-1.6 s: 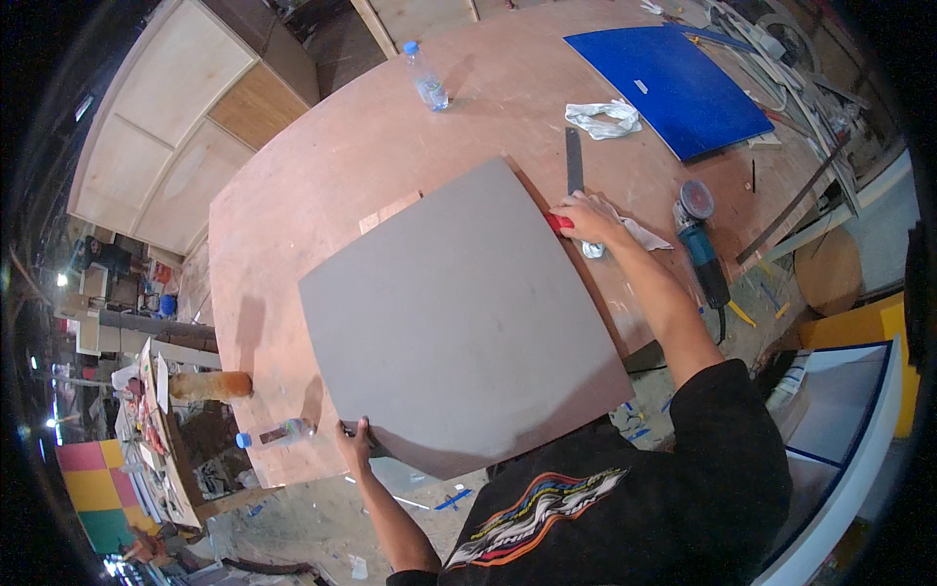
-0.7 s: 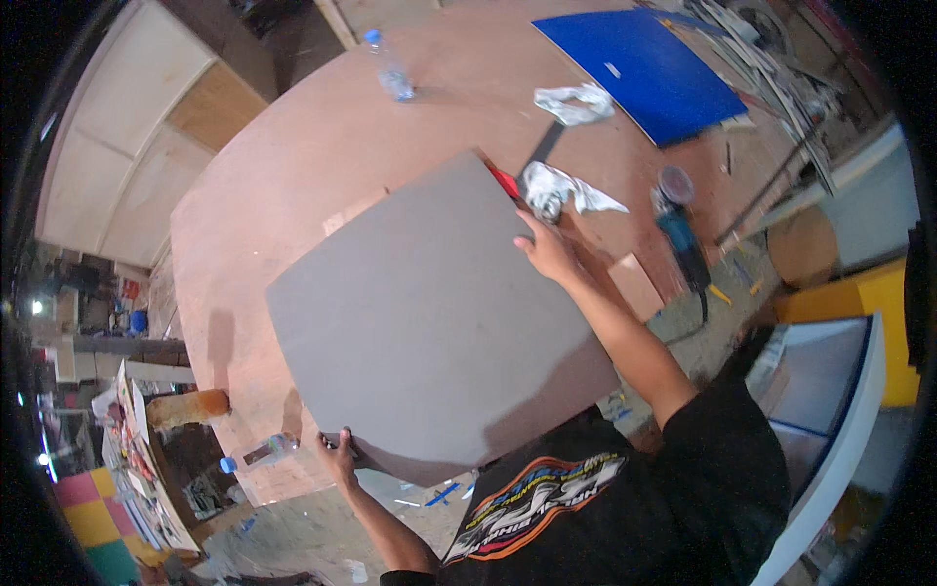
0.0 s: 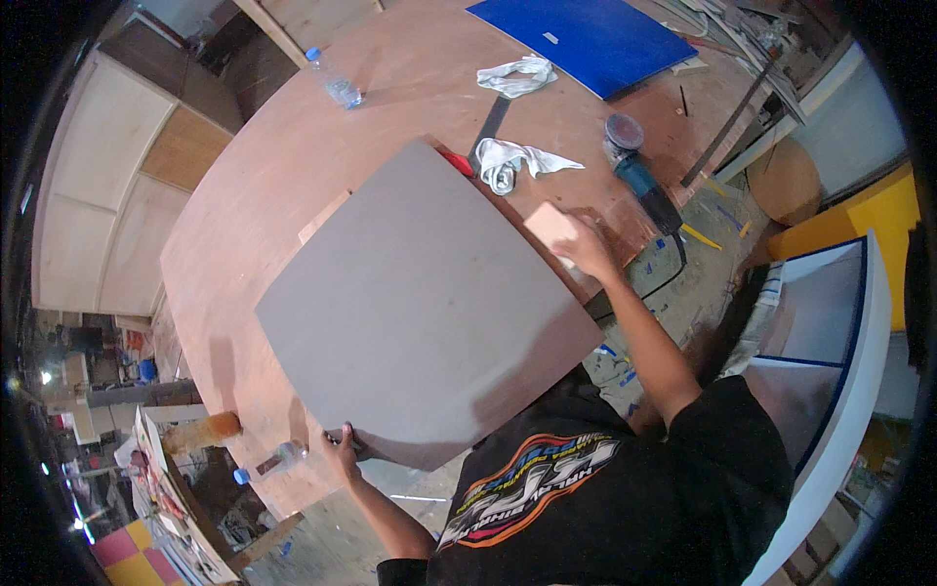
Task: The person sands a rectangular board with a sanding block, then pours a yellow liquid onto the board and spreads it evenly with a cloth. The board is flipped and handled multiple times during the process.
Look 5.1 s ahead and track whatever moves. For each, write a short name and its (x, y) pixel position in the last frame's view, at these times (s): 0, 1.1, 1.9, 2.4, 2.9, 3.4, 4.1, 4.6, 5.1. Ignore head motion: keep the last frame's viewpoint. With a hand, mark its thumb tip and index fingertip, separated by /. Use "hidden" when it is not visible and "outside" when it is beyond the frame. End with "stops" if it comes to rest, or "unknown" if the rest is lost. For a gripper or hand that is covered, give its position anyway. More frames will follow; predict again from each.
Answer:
gray rectangular board: (417, 308) (415, 308) (410, 312) (453, 263) (450, 256) (443, 257) (440, 265) (424, 288) (422, 303)
try square with red handle: (480, 141) (480, 141) (480, 141) (480, 141) (480, 141) (493, 132) (502, 127) stops
white rag: (512, 163) (512, 163) (512, 163) (512, 163) (512, 163) (525, 156) (535, 150) stops
small wooden block: (553, 230) (510, 208) hidden hidden hidden hidden (435, 142) stops
left hand: (347, 424)/(331, 423) (351, 423)/(326, 427) (350, 289)/(322, 267) (478, 202)/(474, 191) (484, 200)/(469, 208) (477, 205)/(464, 204) (481, 211)/(476, 203) (401, 252)/(370, 243) (411, 304)/(380, 285)
right hand: (555, 242)/(563, 217) (511, 216)/(497, 205) (484, 239)/(469, 230) (451, 219)/(445, 219) (456, 245)/(457, 239) (440, 181)/(438, 173) (455, 175)/(447, 163) (514, 194)/(510, 187) (539, 275)/(552, 260)

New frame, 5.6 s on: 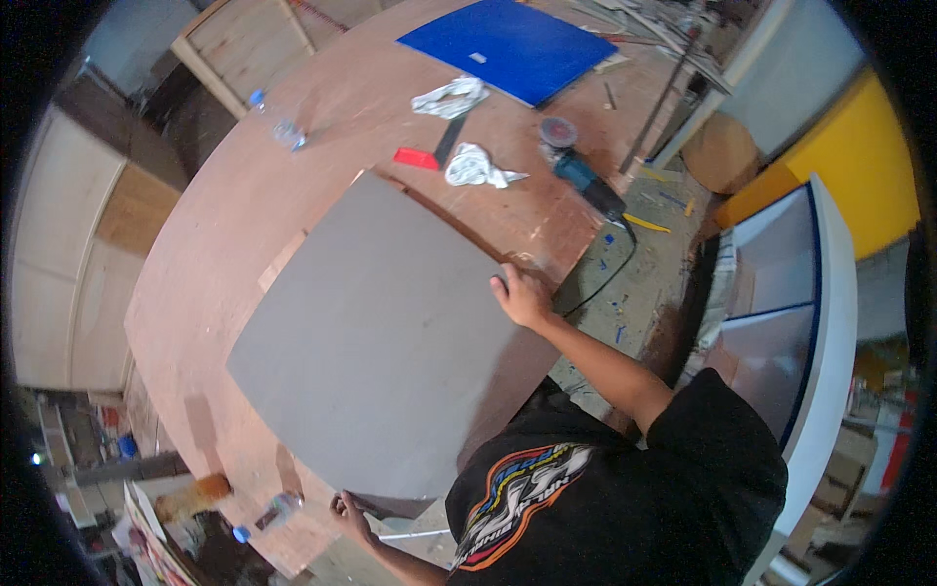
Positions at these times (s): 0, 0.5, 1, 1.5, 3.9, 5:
gray rectangular board: (388, 340) (375, 333) (368, 330) (372, 339) (345, 354) (362, 336)
flat plywood strip: (283, 259) hidden hidden hidden (248, 347) (229, 365)
left hand: (341, 492)/(338, 495) (328, 478)/(344, 493) (323, 468)/(340, 487) (338, 472)/(341, 482) (312, 422)/(311, 428) (368, 372)/(331, 360)
right hand: (495, 281)/(508, 265) (487, 275)/(502, 261) (481, 261)/(494, 247) (490, 261)/(501, 240) (266, 294)/(270, 285) (462, 283)/(462, 246)

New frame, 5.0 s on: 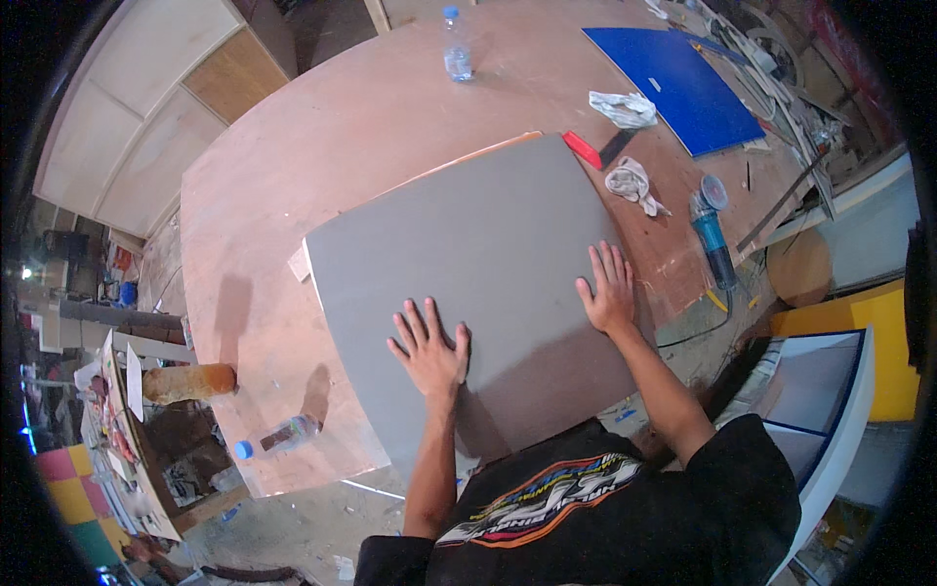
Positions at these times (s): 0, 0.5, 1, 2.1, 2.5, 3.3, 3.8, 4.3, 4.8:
gray rectangular board: (468, 293) (472, 295) (483, 293) (462, 281) (446, 231) (451, 268) (470, 284) (466, 280) (477, 283)
left hand: (460, 331)/(427, 304) (451, 328)/(420, 302) (533, 421)/(518, 383) (487, 426)/(524, 377) (504, 432)/(550, 365) (502, 428)/(545, 376) (511, 405)/(533, 375) (516, 406)/(540, 374) (522, 403)/(549, 371)
right hand: (582, 285)/(597, 251) (573, 281)/(589, 247) (655, 341)/(671, 323) (609, 360)/(591, 349) (493, 336)/(492, 307) (524, 323)/(528, 304) (667, 377)/(663, 370) (633, 334)/(631, 345) (644, 326)/(642, 340)

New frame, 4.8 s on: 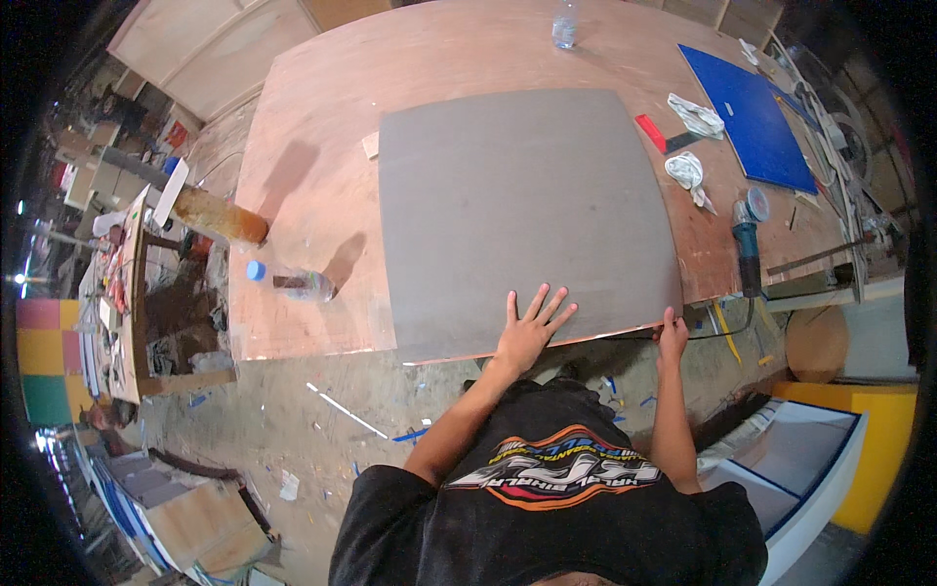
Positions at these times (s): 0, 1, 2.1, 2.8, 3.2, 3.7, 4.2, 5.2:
bottle of yellow glue: (221, 217) (221, 217) (221, 217) (221, 217) (226, 218) (197, 257) (182, 385) (432, 150)
white flat glue spreader: (170, 192) (170, 192) (170, 192) (170, 192) (170, 192) (138, 237) (100, 383) (748, 254)
left hand: (539, 331)/(575, 305) (419, 302)/(382, 293) (428, 498)/(514, 426) (130, 325)/(61, 321) (239, 213)/(192, 239) (199, 238)/(174, 258) (179, 357)/(148, 380) (435, 172)/(453, 117)
right hand: (669, 305)/(663, 320) (677, 310)/(678, 314) (619, 160)/(567, 77) (463, 136)/(450, 104) (442, 164)/(442, 149) (416, 235)/(400, 224) outside (750, 266)/(738, 253)

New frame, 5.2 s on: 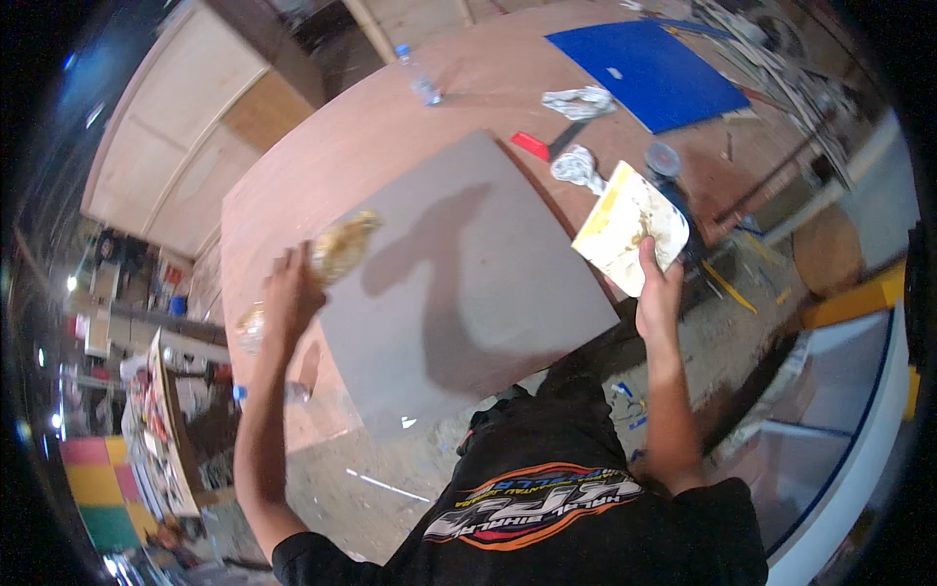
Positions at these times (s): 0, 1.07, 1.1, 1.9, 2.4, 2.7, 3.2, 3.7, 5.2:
bottle of yellow glue: (307, 275) (244, 238) (248, 235) (289, 185) (366, 126) (375, 124) (372, 111) (352, 135) (352, 140)
white flat glue spreader: (631, 230) (598, 208) (593, 199) (586, 132) (517, 104) (485, 91) (484, 112) (474, 120) (449, 170)
left hand: (317, 290)/(311, 244) (262, 234)/(269, 213) (264, 232)/(271, 211) (308, 184)/(315, 168) (375, 135)/(387, 100) (380, 139)/(384, 102) (382, 125)/(361, 102) (364, 133)/(334, 131) (487, 170)/(528, 146)
right hand: (640, 241)/(631, 231) (642, 207)/(601, 203) (630, 197)/(591, 194) (573, 146)/(569, 147) (526, 121)/(516, 109) (498, 113)/(483, 93) (513, 128)/(482, 110) (504, 129)/(475, 120) (475, 166)/(453, 166)

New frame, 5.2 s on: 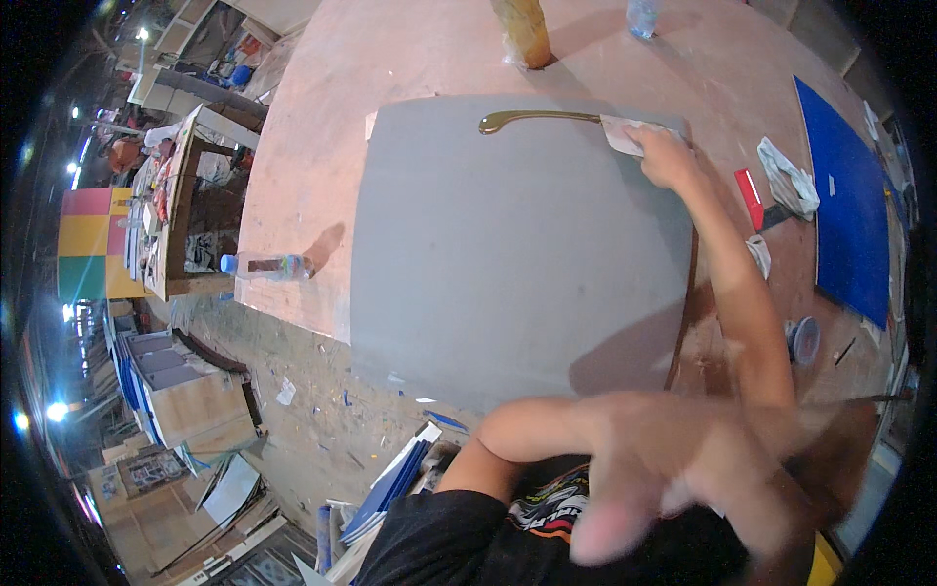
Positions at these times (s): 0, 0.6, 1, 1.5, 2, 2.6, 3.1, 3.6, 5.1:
white flat glue spreader: (627, 135) (637, 149) (657, 130) (677, 136) (679, 152) (734, 176) (656, 191) (668, 224) (724, 290)
left hand: (693, 534)/(756, 499) (575, 255)/(555, 211) (569, 256)/(550, 212) (556, 262)/(539, 219) (557, 259)/(540, 218) (559, 260)/(541, 218) (560, 259)/(542, 216) stops
right hand: (655, 153)/(631, 128) (676, 172)/(639, 148) (697, 145)/(654, 129) (700, 148)/(675, 148) (714, 169)/(679, 162) (752, 181)/(721, 176) (683, 200)/(650, 199) (696, 238)/(663, 234) (747, 304)/(712, 304)

